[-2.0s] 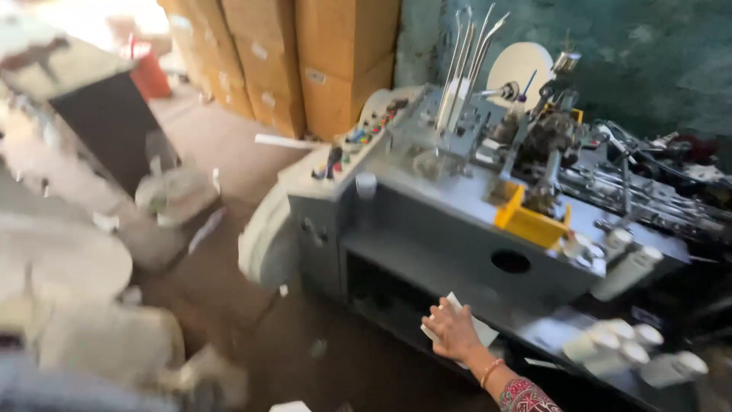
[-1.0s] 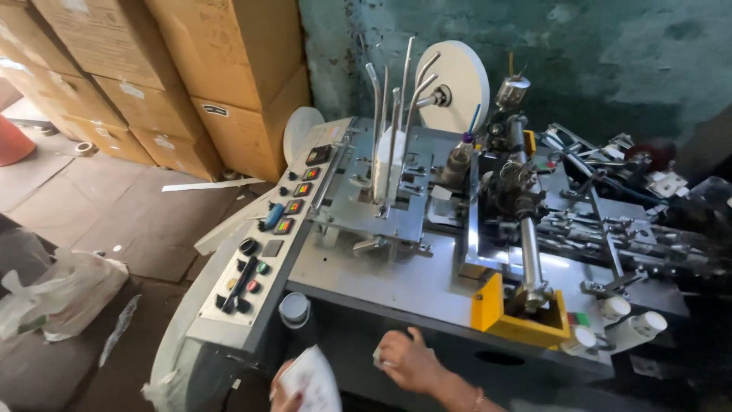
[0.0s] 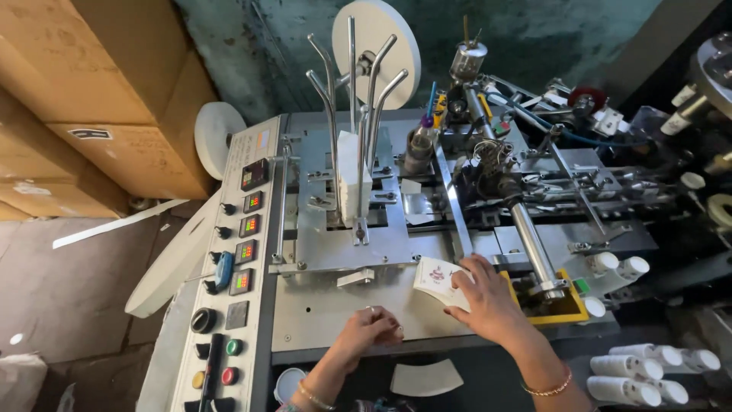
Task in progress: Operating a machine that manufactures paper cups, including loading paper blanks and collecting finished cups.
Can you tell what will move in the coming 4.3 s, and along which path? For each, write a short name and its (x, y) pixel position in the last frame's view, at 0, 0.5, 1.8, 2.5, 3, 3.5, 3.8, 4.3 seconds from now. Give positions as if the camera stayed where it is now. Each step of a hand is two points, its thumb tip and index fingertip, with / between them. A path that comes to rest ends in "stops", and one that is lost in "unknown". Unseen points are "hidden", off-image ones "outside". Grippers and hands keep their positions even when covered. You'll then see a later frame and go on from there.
thick stack of printed cup blanks: (448, 284) (424, 300) stops
small bundle of printed cup blanks: hidden (442, 286) (361, 388) (361, 344) (333, 338) stops
left hand: (392, 320)/(396, 326) (390, 325)/(398, 337) (375, 393)/(379, 378) (357, 330)/(355, 325) (384, 392)/(384, 394) outside/(383, 396) (383, 405)/(387, 382) (364, 338)/(364, 330)
right hand: (452, 310)/(453, 281) (457, 316)/(468, 304) (371, 364)/(390, 370) (452, 311)/(454, 291) (408, 395)/(409, 380) (399, 407)/(395, 393) (374, 383)/(391, 373) (376, 324)/(374, 304)

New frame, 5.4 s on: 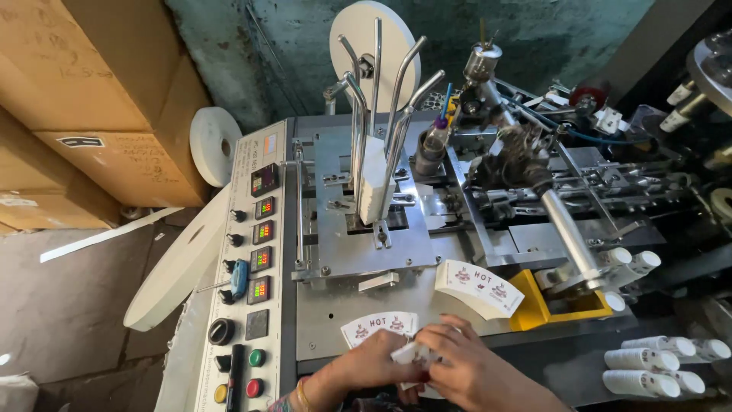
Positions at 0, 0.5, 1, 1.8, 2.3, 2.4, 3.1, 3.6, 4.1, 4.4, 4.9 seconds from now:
left hand: (418, 368)/(418, 368) outside/(398, 400) (399, 388)/(400, 374) (385, 357)/(374, 321) (401, 339)/(399, 335) (414, 357)/(414, 354) outside/(409, 386) (400, 388)/(395, 375) (390, 348)/(372, 324) (394, 357)/(373, 326) (413, 351)/(410, 352)
right hand: (433, 378)/(440, 364) (428, 396)/(424, 385) (389, 358)/(407, 360) (433, 313)/(431, 303) (467, 321)/(471, 306) (448, 354)/(447, 342) (421, 392)/(416, 380) (390, 358)/(408, 361) (397, 328)/(392, 313) (453, 305)/(452, 292) (451, 346)/(456, 337)

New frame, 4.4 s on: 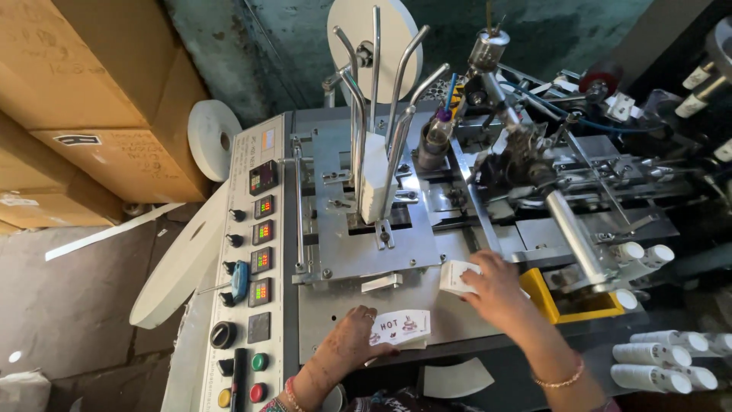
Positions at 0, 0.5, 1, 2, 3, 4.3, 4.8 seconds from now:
small bundle of printed cup blanks: (395, 328) (383, 323) (383, 323) (389, 327) (391, 318) (363, 261) (392, 19)
left hand: (396, 351)/(375, 320) (414, 347)/(412, 347) (416, 400)/(404, 388) (390, 324)/(383, 317) (393, 333)/(386, 302) (360, 255)/(332, 210) (325, 293)/(327, 291)
right hand: (455, 297)/(454, 284) (453, 341)/(458, 332) (434, 391)/(431, 381) (398, 316)/(394, 293) (404, 342)/(401, 290) (385, 288)/(380, 274) (412, 81)/(424, 59)

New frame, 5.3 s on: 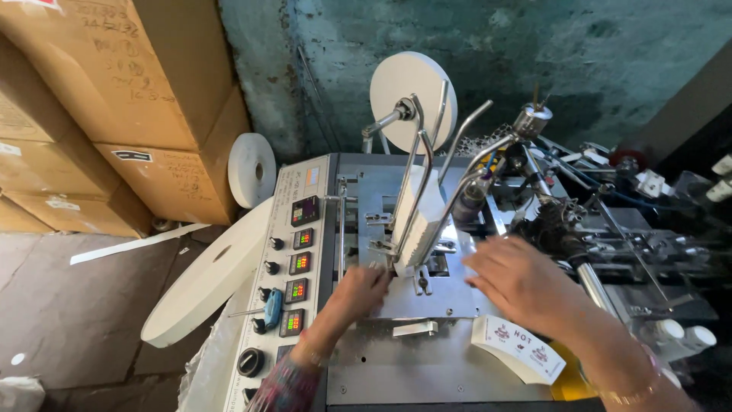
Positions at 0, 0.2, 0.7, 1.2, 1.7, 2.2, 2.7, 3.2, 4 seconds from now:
small bundle of printed cup blanks: hidden hidden (519, 333) outside outside outside (424, 373) stops
left hand: (390, 275)/(386, 285) (416, 248)/(410, 252) (437, 337)/(435, 341) outside outside outside (415, 368)/(410, 357) (464, 396)/(462, 400) outside
right hand: (468, 288)/(462, 266) (498, 335)/(496, 318) (513, 359)/(518, 339) outside outside outside (490, 345)/(493, 328) (498, 411)/(502, 396) outside

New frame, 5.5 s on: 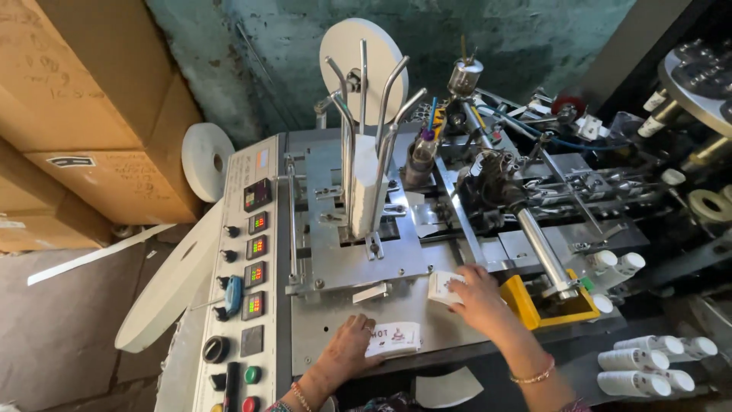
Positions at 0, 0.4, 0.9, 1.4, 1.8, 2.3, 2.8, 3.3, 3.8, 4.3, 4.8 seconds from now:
left hand: (382, 356)/(374, 327) (401, 352)/(392, 337) (417, 411)/(410, 397) outside/(411, 392) (398, 381)/(394, 367) (388, 364)/(374, 332) (401, 347)/(390, 337) (418, 410)/(411, 400) (414, 411)/(417, 385) (389, 364)/(387, 353) (386, 372)/(380, 332)
right hand: (443, 305)/(444, 292) (462, 319)/(466, 306) (438, 404)/(433, 390) (409, 398)/(417, 383) (395, 362)/(409, 357) (415, 323)/(416, 313) (461, 318)/(466, 302) (437, 406)/(433, 389) (413, 401)/(418, 380) (392, 358)/(401, 338) (400, 374)/(398, 331)

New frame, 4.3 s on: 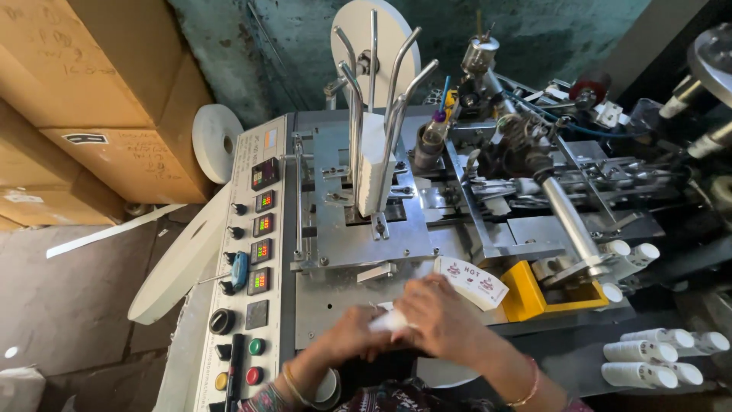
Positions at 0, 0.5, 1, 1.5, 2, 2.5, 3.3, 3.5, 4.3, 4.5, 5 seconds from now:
small bundle of printed cup blanks: (387, 316) (394, 328) (403, 312) (390, 323) (344, 220) (355, 262) (369, 125) (377, 130) stops
thin bundle of printed cup blanks: hidden hidden hidden hidden hidden hidden hidden hidden (433, 321) (431, 361) (416, 370)
left hand: (391, 339)/(389, 329) (388, 348)/(383, 309) (383, 329)/(387, 304) (368, 329)/(376, 300) (381, 254)/(371, 203) (362, 238)/(346, 207) (324, 296)/(326, 293) (331, 304)/(331, 303) (420, 339)/(419, 346) (416, 375)/(417, 371) (416, 405)/(418, 385)
right hand: (393, 332)/(403, 313) (401, 350)/(401, 309) (423, 324)/(410, 294) (397, 349)/(395, 288) (382, 279)/(378, 252) (370, 288)/(365, 280) (395, 162)/(391, 158) (428, 215)/(422, 201) (455, 338)/(453, 322) (442, 377)/(442, 356) (434, 386)/(429, 370)

